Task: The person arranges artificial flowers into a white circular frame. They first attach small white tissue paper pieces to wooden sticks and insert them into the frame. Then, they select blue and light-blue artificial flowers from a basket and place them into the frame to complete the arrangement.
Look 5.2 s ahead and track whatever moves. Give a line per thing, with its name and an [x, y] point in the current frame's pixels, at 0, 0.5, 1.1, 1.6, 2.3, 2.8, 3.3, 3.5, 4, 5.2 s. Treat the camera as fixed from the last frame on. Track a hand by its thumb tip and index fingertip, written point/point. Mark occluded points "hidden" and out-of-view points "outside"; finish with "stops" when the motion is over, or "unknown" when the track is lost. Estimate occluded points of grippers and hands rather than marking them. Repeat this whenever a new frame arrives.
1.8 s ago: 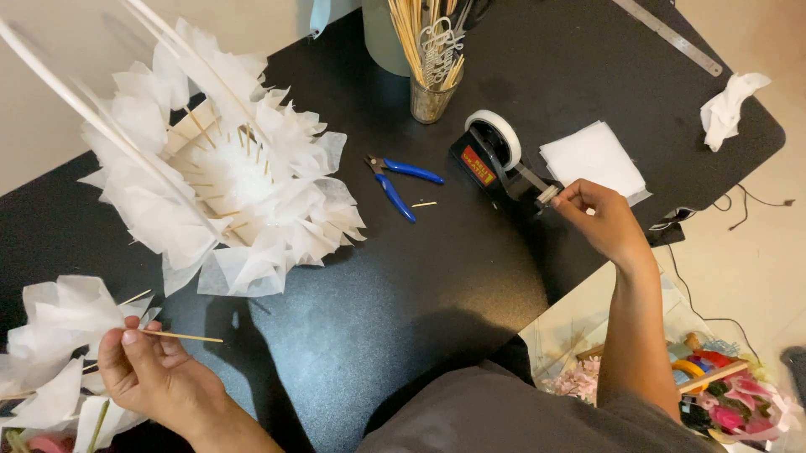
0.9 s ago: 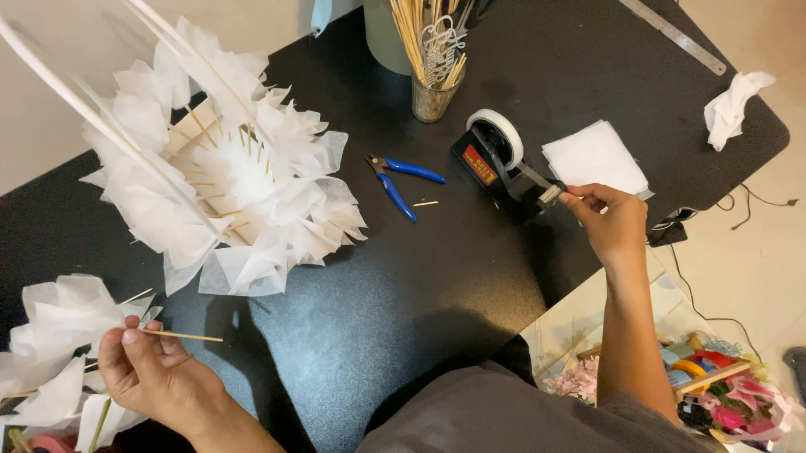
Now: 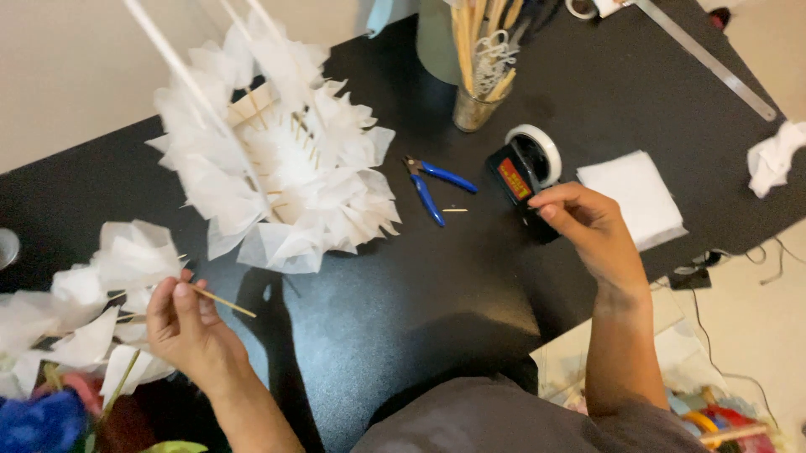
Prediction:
white tissue paper flower on a wooden stick: [142, 258] [140, 255] [109, 282] [114, 278] [133, 269] [111, 265] [106, 286] [118, 279] [129, 270] [118, 267]
left hand: [181, 288]/[171, 286] [196, 288]/[171, 276] [184, 306]/[137, 290] [186, 306]/[134, 292] [177, 309]/[110, 298] [165, 305]/[134, 305] [148, 310]/[145, 300] [161, 305]/[160, 292] [156, 307]/[165, 288] [165, 309]/[146, 302]
right hand: [544, 206]/[534, 204] [263, 298]/[247, 299] [142, 313]/[125, 325] [151, 314]/[126, 320] [170, 296]/[182, 279] [142, 296]/[160, 290] [145, 302]/[156, 280] [149, 300]/[161, 284] [151, 300]/[192, 293] [133, 314]/[147, 307]

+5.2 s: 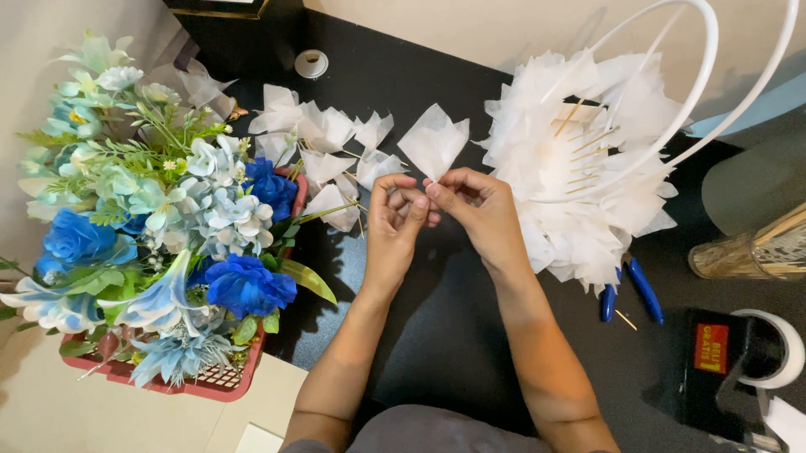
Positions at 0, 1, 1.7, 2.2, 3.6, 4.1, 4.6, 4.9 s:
white tissue paper flower on a wooden stick: [435, 147] [449, 150] [452, 160] [424, 155] [426, 147] [448, 153] [430, 168] [409, 152]
left hand: [423, 197]/[411, 181] [426, 196]/[432, 200] [423, 198]/[432, 204] [424, 200]/[430, 209] [433, 201]/[436, 198] stops

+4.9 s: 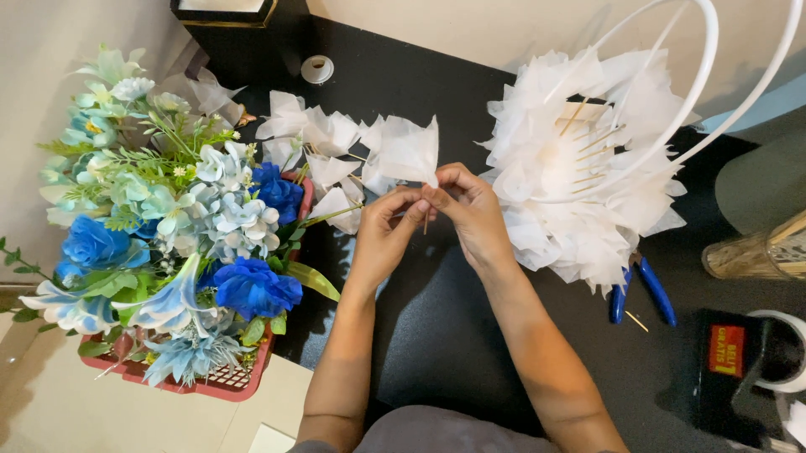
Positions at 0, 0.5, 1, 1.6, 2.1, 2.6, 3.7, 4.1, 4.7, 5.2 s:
white tissue paper flower on a wooden stick: [408, 154] [434, 146] [459, 178] [449, 159] [415, 166] [356, 178] [492, 252] [503, 275] [541, 234] [533, 229]
left hand: [426, 201]/[434, 204] [428, 199]/[438, 201] [430, 203]/[439, 197] [428, 201]/[435, 197] [426, 204]/[427, 201] [416, 190]/[421, 183] [518, 225]/[515, 221] [540, 239]/[543, 239] [534, 228]/[521, 227] [527, 222]/[513, 222]
right hand: [422, 185]/[425, 187] [426, 182]/[430, 188] [429, 190]/[440, 163] [422, 186]/[422, 177] [423, 193]/[422, 180] [565, 254]/[555, 247] [585, 238]/[542, 236] [583, 247]/[537, 246] [580, 218]/[561, 213] [535, 222]/[531, 207]

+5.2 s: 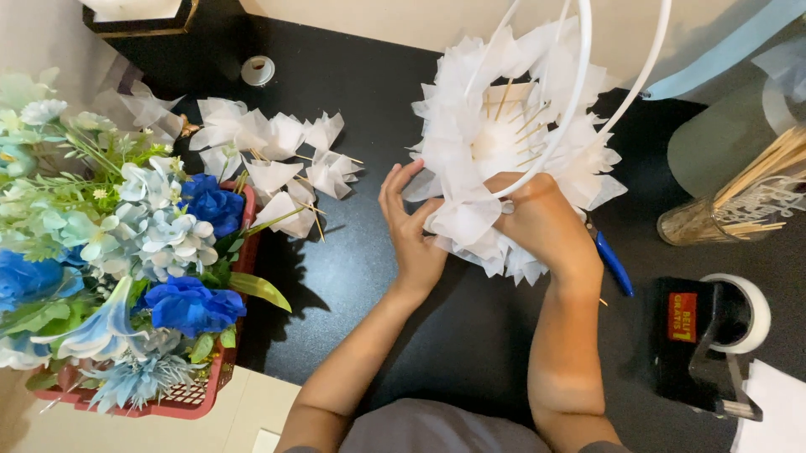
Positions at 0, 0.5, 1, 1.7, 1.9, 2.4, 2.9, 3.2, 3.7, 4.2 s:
white tissue paper flower on a wooden stick: [466, 216] [464, 205] [456, 217] [457, 213] [454, 210] [470, 206] [461, 206] [454, 207] stops
left hand: [464, 209]/[451, 210] [467, 223]/[455, 205] [472, 231]/[447, 201] [463, 225]/[438, 196] [455, 223]/[434, 194] [447, 220]/[423, 186] [437, 218]/[415, 184] [420, 210]/[406, 180] [404, 202]/[396, 179] [384, 196]/[378, 176]
right hand: [467, 209]/[462, 194] [455, 207]/[452, 189] [468, 206]/[466, 198] [473, 212]/[475, 210] [472, 205]/[473, 206] [489, 206]/[487, 207] [483, 208]/[477, 205] [484, 206]/[479, 212] [473, 209]/[462, 205] [480, 202]/[484, 210]

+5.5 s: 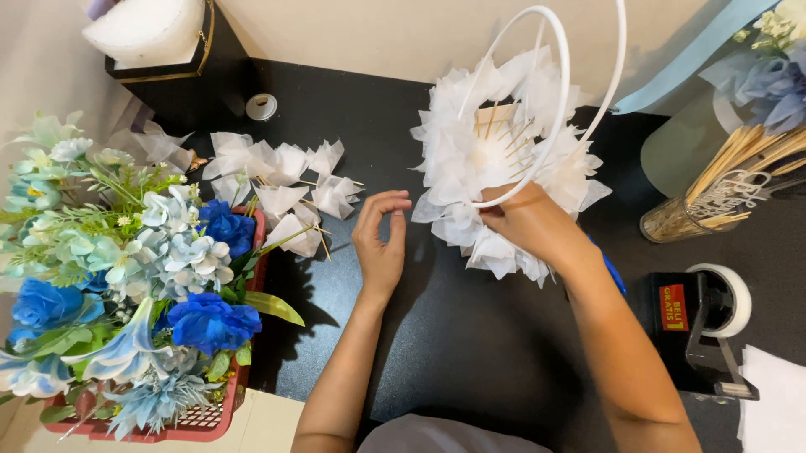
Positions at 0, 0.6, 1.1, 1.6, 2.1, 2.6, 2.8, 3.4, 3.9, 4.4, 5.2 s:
white tissue-trimmed frame with hoop handles: [504, 164] [504, 164] [504, 164] [495, 168] [480, 167] [477, 171] [477, 192] [468, 189] [458, 192] [456, 186] [459, 184]
left hand: [396, 206]/[411, 206] [398, 206]/[413, 208] [399, 131]/[403, 117] [481, 65]/[494, 41] [463, 40]/[471, 36] [458, 222]/[434, 185] [454, 215]/[418, 167] [426, 174]/[423, 139] [390, 166]/[403, 113] [410, 81]/[438, 70] [397, 61]/[412, 45]
right hand: [486, 220]/[484, 219] [477, 221]/[469, 212] [576, 159]/[600, 140] [530, 194]/[556, 145] [618, 164]/[603, 152] [580, 118]/[575, 95] [580, 151]/[572, 145] [545, 165]/[542, 165] [592, 155]/[529, 135] [594, 192]/[581, 137] [581, 331]/[558, 357]

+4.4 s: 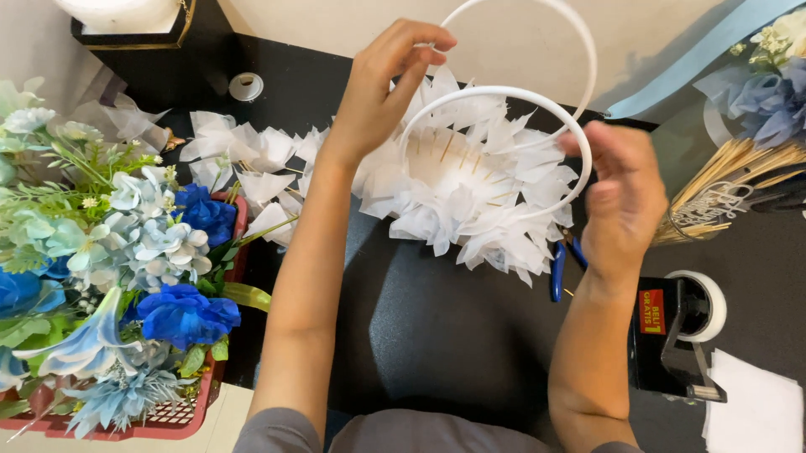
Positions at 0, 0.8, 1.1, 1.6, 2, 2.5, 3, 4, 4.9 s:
white tissue-trimmed frame with hoop handles: [461, 174] [460, 173] [461, 172] [461, 171] [469, 173] [457, 169] [460, 171] [459, 181] [468, 195]
left hand: [417, 59]/[449, 49] [398, 41]/[414, 25] [405, 54]/[415, 74] [402, 11]/outside [389, 76]/[375, 24] [367, 112]/[396, 72] [405, 143]/[422, 93] [426, 191]/[430, 197] [421, 199]/[428, 206]
right hand: [607, 186]/[592, 129] [582, 327]/[557, 353] [568, 343]/[535, 376] [595, 269]/[551, 261] [620, 148]/[595, 102] [607, 129]/[555, 87] [620, 134]/[567, 90] [511, 239]/[504, 220] [541, 236]/[524, 232]

